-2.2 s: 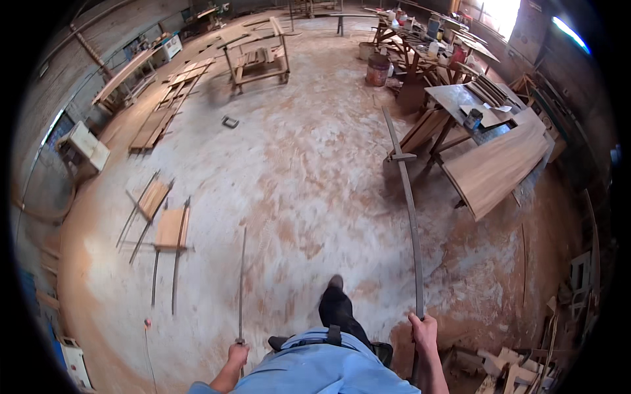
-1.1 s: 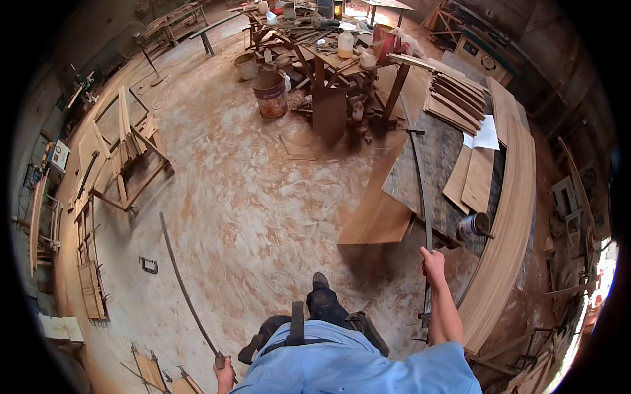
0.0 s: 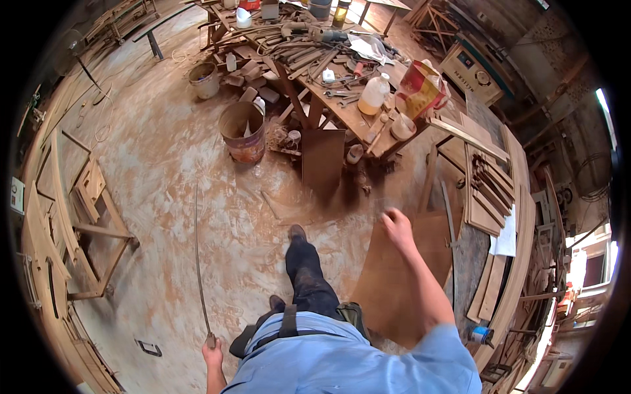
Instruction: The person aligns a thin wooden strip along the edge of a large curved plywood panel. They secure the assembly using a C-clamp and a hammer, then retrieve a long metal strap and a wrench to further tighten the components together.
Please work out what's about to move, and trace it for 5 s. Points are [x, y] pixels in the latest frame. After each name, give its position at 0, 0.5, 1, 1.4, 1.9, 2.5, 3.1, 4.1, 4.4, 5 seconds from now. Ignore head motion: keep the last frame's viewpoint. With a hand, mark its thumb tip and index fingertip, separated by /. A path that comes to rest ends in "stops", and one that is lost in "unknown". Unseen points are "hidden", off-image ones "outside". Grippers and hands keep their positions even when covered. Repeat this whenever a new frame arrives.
long metal bar clamp: [206, 320] [221, 277] [215, 273] [176, 305] [102, 335] [75, 350] [60, 338] hidden [36, 285] [41, 245]
double-ended ring wrench: hidden hidden hidden hidden [89, 286] [68, 341] [50, 322] hidden [31, 274] [35, 231]
left hand: [218, 340]/[215, 338] [233, 306]/[232, 308] [233, 296]/[229, 295] [194, 327]/[194, 330] [113, 345]/[117, 350] [94, 376]/[92, 377] unknown
right hand: [384, 214]/[386, 210] [329, 90]/[329, 88] [354, 64]/[357, 70] [265, 37]/[268, 37] [96, 299]/[99, 303] [74, 353]/[77, 357] [53, 329]/[56, 333] unknown

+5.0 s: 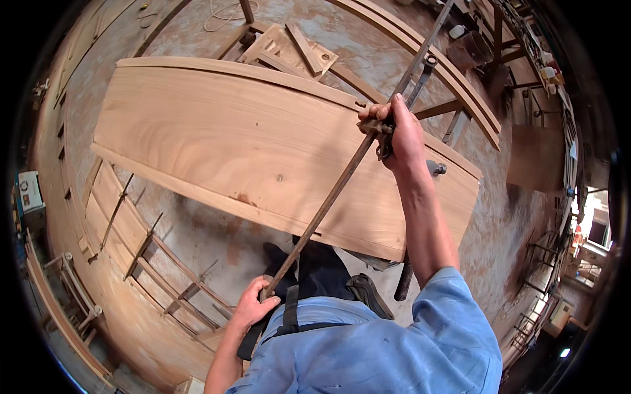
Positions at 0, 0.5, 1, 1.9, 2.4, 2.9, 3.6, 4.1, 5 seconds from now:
long metal bar clamp: [363, 149] [336, 109] [290, 105] [287, 93] [285, 93] [276, 109] [283, 106] [284, 101] [291, 108]
double-ended ring wrench: [408, 104] [375, 56] [326, 47] [320, 42] [318, 41] [316, 43] [320, 46] [289, 57] [296, 64]
left hand: [277, 301]/[269, 287] [261, 267]/[247, 245] [255, 238]/[224, 221] [248, 223]/[221, 205] [254, 236]/[224, 215] [253, 241]/[240, 221] [256, 237]/[243, 221] stops
right hand: [398, 96]/[382, 115] [364, 54]/[351, 69] [318, 31]/[309, 43] [308, 45]/[306, 59] [308, 49]/[303, 51] [302, 43]/[309, 47] [315, 55]/[309, 49] [299, 69]/[300, 64] [307, 59]/[295, 57]

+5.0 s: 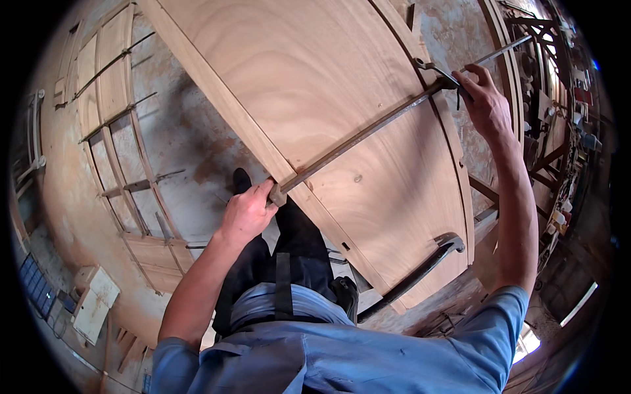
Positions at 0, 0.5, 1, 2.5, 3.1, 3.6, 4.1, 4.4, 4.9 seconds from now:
long metal bar clamp: [406, 107] [393, 110] [401, 106] [401, 104] [403, 100] [399, 97] [397, 103] [405, 114] [394, 98]
double-ended ring wrench: [449, 79] [428, 90] [429, 47] [470, 103] [459, 112] [454, 111] [467, 144] [409, 210] [405, 219]
left hand: [276, 204]/[270, 181] [273, 202]/[272, 183] [272, 202]/[268, 188] [273, 201]/[267, 188] [272, 199]/[266, 185] [270, 198]/[263, 182] [274, 202]/[269, 181] [282, 220]/[274, 192] [253, 222]/[257, 192]
right hand: [463, 87]/[454, 74] [453, 94]/[452, 85] [443, 66]/[447, 75] [478, 108]/[474, 104] [460, 119]/[455, 121] [457, 116]/[452, 119] [464, 146]/[456, 157] [401, 218]/[407, 216] [269, 227]/[296, 222]

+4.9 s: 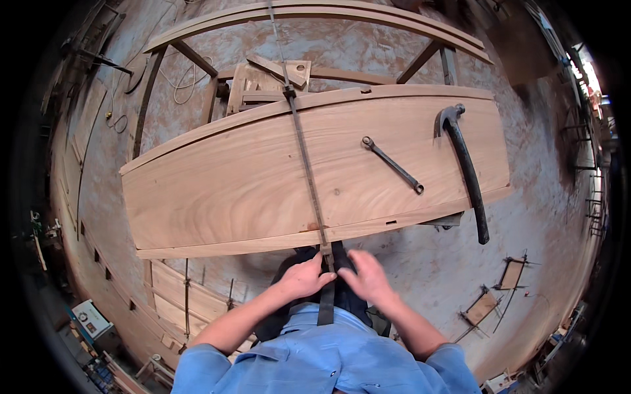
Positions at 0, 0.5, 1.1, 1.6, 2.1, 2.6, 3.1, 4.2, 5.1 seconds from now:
left hand: [332, 276]/[320, 260] [294, 102]/[273, 89] [295, 93]/[294, 94] [297, 94]/[285, 96] [297, 95]/[286, 97] [293, 98]/[282, 99] [291, 100]/[287, 100] [295, 99]/[278, 105] [293, 98]/[276, 106]
right hand: [343, 268]/[354, 248] [323, 273]/[324, 266] [324, 274]/[325, 268] [323, 293]/[338, 280] [340, 280]/[331, 276] [323, 284]/[335, 273] [325, 282]/[311, 280] [334, 280]/[323, 280] [324, 290]/[323, 289]

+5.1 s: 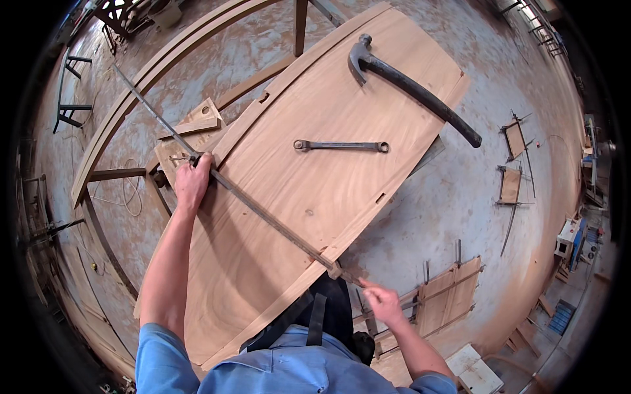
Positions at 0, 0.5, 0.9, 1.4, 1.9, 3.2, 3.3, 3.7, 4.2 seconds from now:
long metal bar clamp: [235, 190] [235, 190] [238, 190] [235, 190] [234, 189] [232, 193] [236, 201] [233, 206] [237, 197]
left hand: [208, 155]/[202, 171] [208, 155]/[200, 172] [210, 154]/[203, 169] [210, 155]/[203, 172] [209, 155]/[202, 174] [274, 94]/[253, 94] [299, 87]/[275, 86] [304, 83]/[282, 90] [305, 88]/[284, 88]
right hand: [364, 293]/[363, 292] [373, 265]/[374, 264] [353, 288]/[360, 280] [365, 271]/[355, 293] [356, 305]/[360, 301] [352, 288]/[359, 280] [350, 290]/[358, 281] [343, 293]/[353, 288] [366, 279]/[352, 294]

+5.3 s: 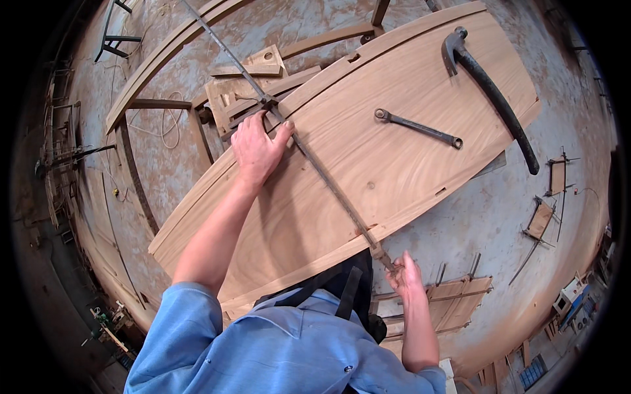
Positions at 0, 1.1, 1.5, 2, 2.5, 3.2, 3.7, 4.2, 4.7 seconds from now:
long metal bar clamp: [306, 153] [307, 152] [311, 152] [305, 150] [307, 148] [315, 145] [332, 143] [310, 147] [306, 147]
right hand: [405, 252]/[394, 262] [397, 258]/[381, 272] [375, 292]/[382, 280] [377, 287]/[384, 288] [399, 275]/[396, 278] [403, 248]/[393, 256] [391, 270]/[400, 261] [379, 265]/[397, 269] [389, 263]/[387, 269]

